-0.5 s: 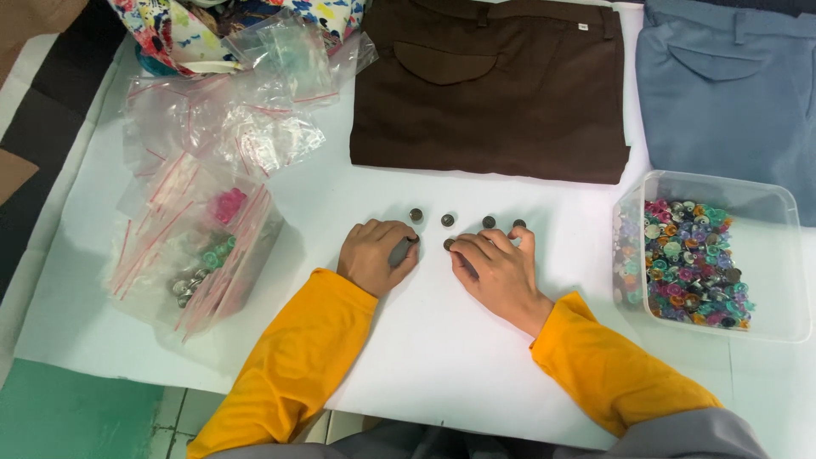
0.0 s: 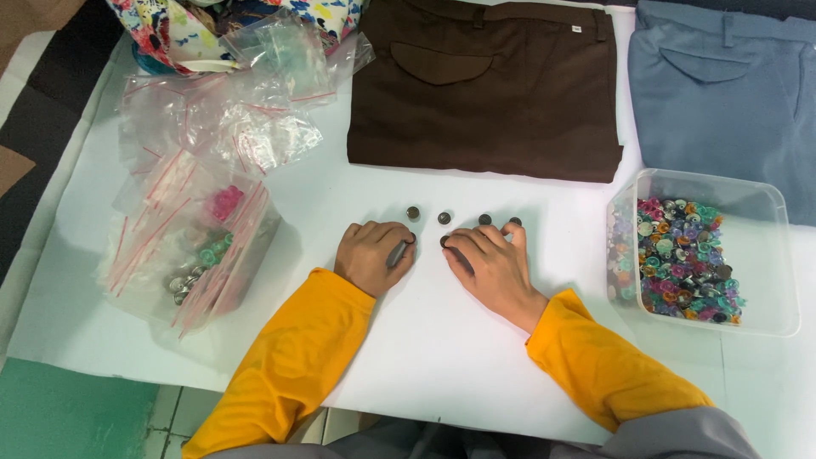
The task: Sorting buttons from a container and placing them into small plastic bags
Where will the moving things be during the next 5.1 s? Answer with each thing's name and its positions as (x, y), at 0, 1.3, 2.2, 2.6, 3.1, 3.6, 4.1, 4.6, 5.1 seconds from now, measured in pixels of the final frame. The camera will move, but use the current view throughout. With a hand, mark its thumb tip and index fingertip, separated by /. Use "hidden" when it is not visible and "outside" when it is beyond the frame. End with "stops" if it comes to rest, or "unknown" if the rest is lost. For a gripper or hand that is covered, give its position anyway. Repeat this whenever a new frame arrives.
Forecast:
round brown button: hidden hidden hidden hidden (781, 237) (770, 242) (734, 258) (712, 237) (721, 237)
left hand: (411, 246)/(410, 240) (625, 283)/(632, 262) (656, 251)/(644, 252) (724, 242)/(718, 246) (711, 233)/(737, 221) (702, 242)/(733, 227) (718, 251)/(715, 234) (714, 235)/(713, 228) (722, 239)/(725, 229)
right hand: (446, 247)/(449, 246) (643, 275)/(651, 264) (701, 269)/(704, 236) (759, 250)/(748, 224) (796, 249)/(769, 219) (781, 246)/(765, 221) (752, 267)/(739, 235) (771, 255)/(752, 247) (757, 250)/(747, 239)

